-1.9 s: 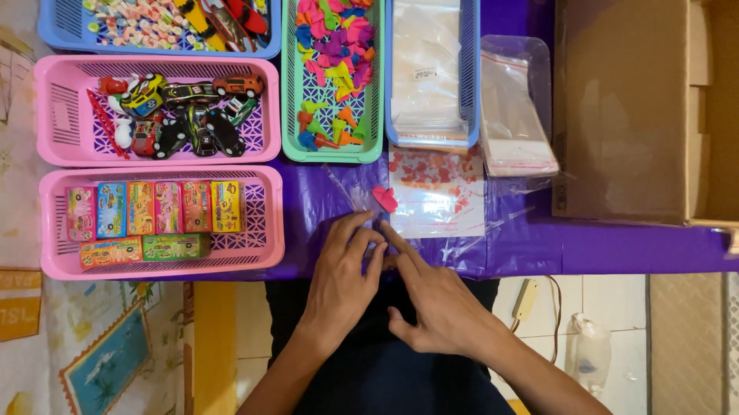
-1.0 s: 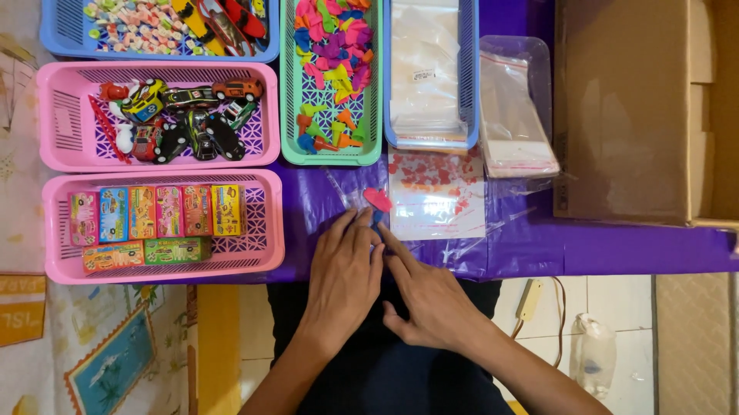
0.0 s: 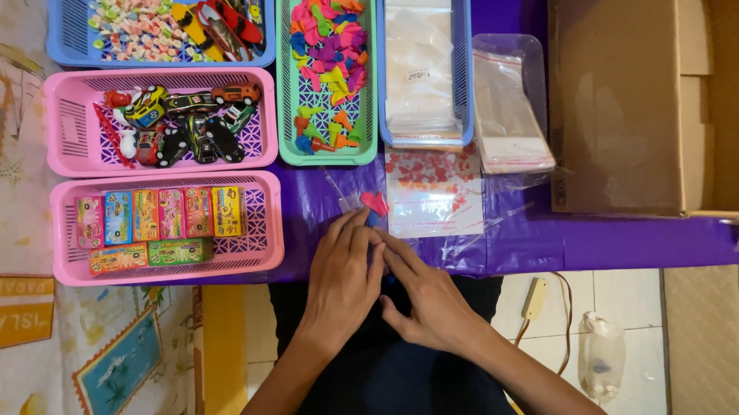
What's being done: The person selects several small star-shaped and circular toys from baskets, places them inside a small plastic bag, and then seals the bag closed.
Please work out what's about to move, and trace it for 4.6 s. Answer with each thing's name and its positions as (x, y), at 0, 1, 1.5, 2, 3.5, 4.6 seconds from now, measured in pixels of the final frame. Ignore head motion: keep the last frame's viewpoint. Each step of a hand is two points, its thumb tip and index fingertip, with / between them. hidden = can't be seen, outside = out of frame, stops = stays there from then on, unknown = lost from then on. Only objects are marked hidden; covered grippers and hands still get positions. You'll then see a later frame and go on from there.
clear plastic bag: (373, 229) (373, 230) (372, 233) (374, 244) (352, 232) (324, 219)
pink balloon: (374, 203) (375, 201) (372, 202) (365, 216) (339, 203) (319, 187)
blue balloon: (371, 216) (368, 216) (366, 214) (361, 225) (334, 213) (314, 199)
left hand: (378, 243)/(374, 238) (374, 236)/(369, 235) (331, 256)/(330, 251) (320, 200)/(407, 208) (311, 179)/(365, 181) (294, 168)/(348, 164)
right hand: (383, 299)/(372, 241) (400, 265)/(389, 244) (404, 265)/(393, 246) (398, 284)/(379, 265) (346, 78)/(332, 66) (324, 26)/(333, 37)

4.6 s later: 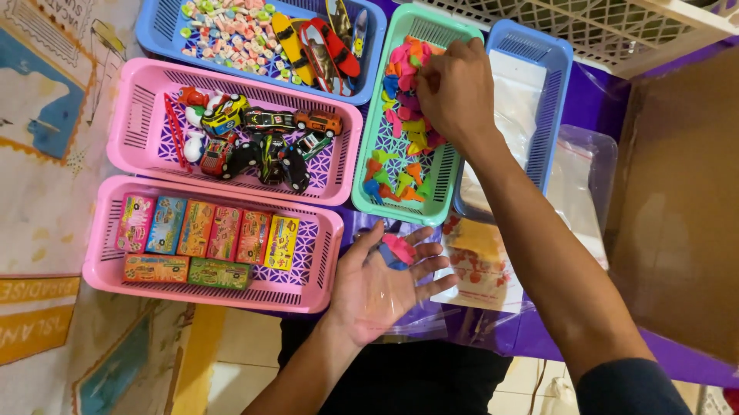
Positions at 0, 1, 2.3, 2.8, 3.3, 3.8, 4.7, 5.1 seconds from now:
clear plastic bag: (398, 282) (438, 315) (449, 330) (445, 327) (456, 330) (454, 333) (446, 323) (433, 317)
pink balloon: (400, 247) (435, 277) (456, 295) (451, 292) (460, 295) (461, 296) (446, 286) (435, 280)
blue balloon: (391, 258) (427, 284) (448, 304) (444, 300) (452, 303) (453, 304) (439, 294) (427, 287)
green balloon: hidden (516, 300) (487, 397) (484, 368) (472, 334) (464, 327) (446, 311) (433, 302)
left hand: (380, 223)/(432, 229) (413, 247)/(464, 261) (445, 268)/(482, 281) (441, 267)/(478, 275) (440, 270)/(491, 276) (445, 272)/(494, 279) (432, 264)/(478, 268) (423, 258)/(464, 260)
right hand: (424, 73)/(430, 86) (512, 305)/(519, 280) (499, 406)/(499, 403) (489, 383)/(490, 378) (455, 414)/(478, 366) (438, 393)/(481, 326) (468, 391)/(481, 347) (473, 402)/(468, 366)

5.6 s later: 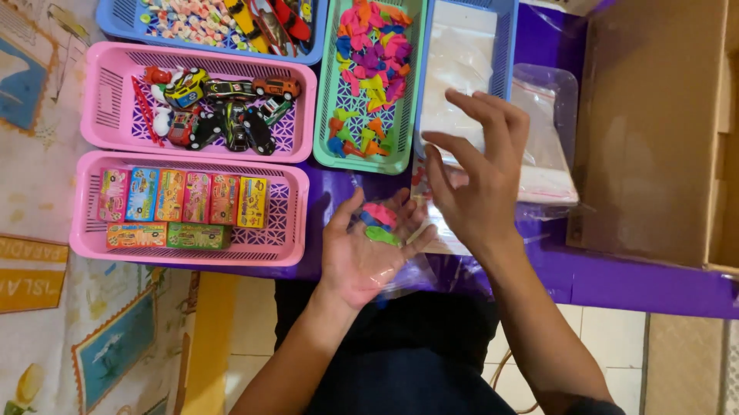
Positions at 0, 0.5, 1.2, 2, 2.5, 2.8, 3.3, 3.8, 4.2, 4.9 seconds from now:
clear plastic bag: (390, 249) (380, 229) (380, 220) (401, 240) (411, 256) (407, 257) (410, 257) (408, 254) (407, 255) (401, 250)
pink balloon: (380, 213) (367, 192) (372, 185) (388, 205) (410, 222) (408, 223) (410, 221) (410, 218) (408, 220) (400, 214)
blue balloon: (372, 220) (360, 200) (363, 192) (380, 211) (402, 229) (400, 229) (402, 228) (401, 226) (399, 226) (390, 221)
green balloon: (382, 235) (371, 215) (375, 208) (392, 226) (412, 245) (409, 244) (409, 241) (407, 238) (407, 239) (401, 234)
yellow balloon: hidden hidden (401, 125) (461, 240) (431, 290) (416, 264) (419, 251) (415, 246) (416, 248) (403, 239)
left hand: (360, 192)/(403, 194) (345, 172)/(394, 171) (350, 162)/(397, 164) (371, 180)/(411, 188) (394, 194)/(435, 207) (391, 195)/(437, 203) (392, 196)/(443, 199) (392, 196)/(440, 199) (391, 195)/(438, 199) (381, 190)/(429, 196)
right hand: (429, 137)/(424, 136) (374, 90)/(383, 89) (404, 127)/(409, 126) (470, 246)/(479, 244) (440, 290)/(440, 285) (420, 291)/(429, 276) (415, 325)/(420, 261) (415, 334)/(416, 253) (418, 337)/(411, 253) (422, 327)/(413, 258)

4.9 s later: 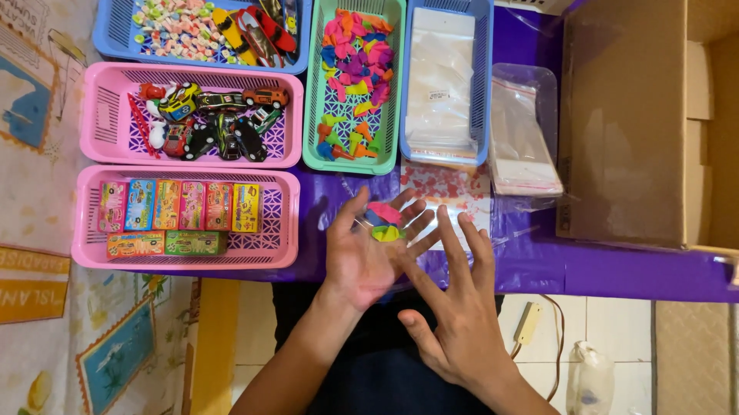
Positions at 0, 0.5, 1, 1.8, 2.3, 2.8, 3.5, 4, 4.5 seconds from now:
clear plastic bag: (387, 247) (371, 234) (354, 220) (359, 214) (364, 214) (406, 236) (424, 259) stops
pink balloon: (385, 212) (366, 199) (345, 186) (349, 180) (355, 180) (398, 199) (424, 226) (425, 226) (429, 229)
blue balloon: (375, 219) (357, 206) (336, 193) (340, 186) (346, 186) (389, 204) (414, 230) (415, 230) (420, 235)
green balloon: (386, 231) (366, 217) (345, 204) (351, 197) (354, 196) (398, 215) (423, 241) (423, 242) (427, 246)
yellow balloon: (388, 235) (368, 222) (346, 208) (353, 202) (355, 201) (399, 220) (424, 247) stops
magenta balloon: hidden hidden hidden hidden (403, 119) (471, 243) (438, 279) (434, 272) (430, 264)
left hand: (364, 189)/(411, 194) (346, 179)/(393, 179) (317, 168)/(367, 165) (327, 160)/(376, 161) (329, 158)/(376, 159) (376, 175)/(422, 182) (412, 197)/(449, 217) (411, 197)/(454, 210) (416, 205)/(460, 215)
right hand: (404, 316)/(395, 252) (411, 299)/(392, 260) (404, 133)/(398, 126) (368, 97)/(371, 96) (401, 119)/(406, 109) (473, 248)/(479, 233) (454, 292)/(450, 286) (435, 342)/(445, 290) (418, 344)/(430, 264)

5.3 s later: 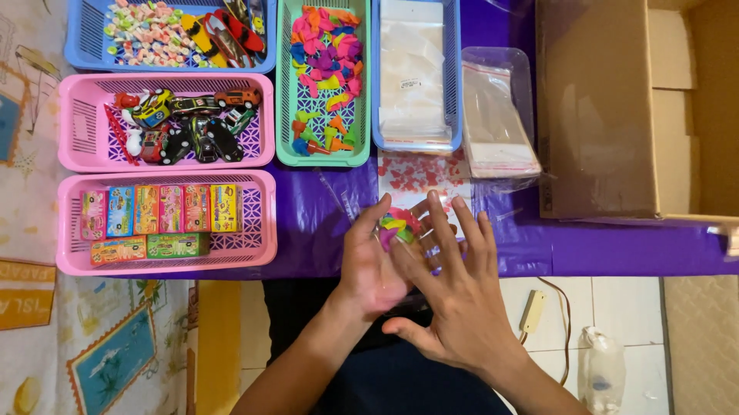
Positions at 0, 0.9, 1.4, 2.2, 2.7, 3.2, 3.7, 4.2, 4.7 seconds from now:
clear plastic bag: (398, 248) (360, 228) (327, 201) (309, 185) stops
pink balloon: (404, 217) (358, 189) (321, 162) (304, 147) stops
green balloon: (398, 229) (353, 199) (318, 174) (301, 160) stops
yellow balloon: (393, 225) (347, 197) (311, 171) (294, 158) stops
magenta balloon: (388, 236) (344, 213) (307, 187) (291, 173) stops
left hand: (392, 198)/(433, 202) (338, 169)/(382, 171) (299, 146)/(344, 141) (280, 135)/(330, 128) (280, 134)/(332, 125) (273, 135)/(329, 126) (276, 136)/(331, 127) (278, 138)/(332, 128) (279, 132)/(332, 122)
right hand: (384, 331)/(388, 243) (368, 316)/(364, 241) (365, 252)/(357, 197) (350, 49)/(346, 41) (355, 59)/(349, 41) (342, 43)/(353, 50) (347, 63)/(347, 57) (332, 81)/(336, 65) (328, 76)/(315, 60)

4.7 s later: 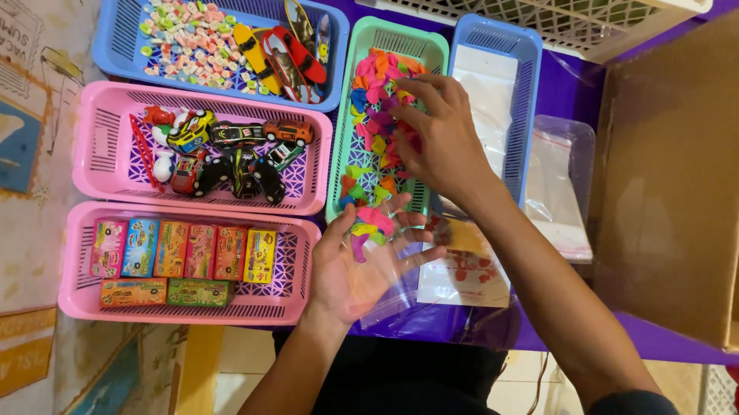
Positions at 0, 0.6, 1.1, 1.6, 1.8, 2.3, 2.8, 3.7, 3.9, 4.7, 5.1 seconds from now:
clear plastic bag: (376, 263) (374, 261) (359, 263) (373, 261) (371, 262) (375, 263) (376, 285) (386, 294) (386, 293) (380, 293) (370, 291)
pink balloon: (375, 218) (370, 216) (359, 220) (372, 215) (368, 218) (371, 218) (371, 241) (381, 250) (382, 249) (376, 250) (365, 248)
green balloon: (371, 233) (365, 231) (355, 236) (367, 231) (365, 232) (369, 232) (366, 257) (377, 265) (377, 265) (372, 265) (361, 263)
yellow balloon: (364, 229) (358, 226) (347, 231) (359, 227) (358, 228) (361, 229) (357, 253) (369, 261) (370, 260) (363, 261) (354, 260)
magenta balloon: (358, 246) (353, 244) (342, 249) (354, 243) (352, 245) (355, 245) (352, 270) (364, 279) (364, 278) (358, 279) (348, 277)
orange balloon: hidden hidden (375, 60) (393, 110) (405, 117) (426, 127) (427, 137) hidden hidden hidden hidden
left hand: (354, 205)/(410, 196) (349, 204)/(404, 197) (336, 210)/(392, 200) (348, 204)/(405, 198) (347, 206)/(403, 197) (350, 206)/(406, 197) (347, 230)/(404, 218) (358, 235)/(413, 228) (357, 237)/(413, 227) (351, 242)/(410, 226) (338, 238)/(397, 221)
right hand: (398, 129)/(388, 111) (390, 135)/(390, 133) (386, 82)/(369, 74) (411, 132)/(396, 117) (414, 139)/(407, 119) (429, 137)/(430, 124) (430, 157)/(428, 145) (391, 186)/(391, 183) (389, 187)/(390, 182) (412, 190)/(417, 181) (415, 189)/(415, 171)

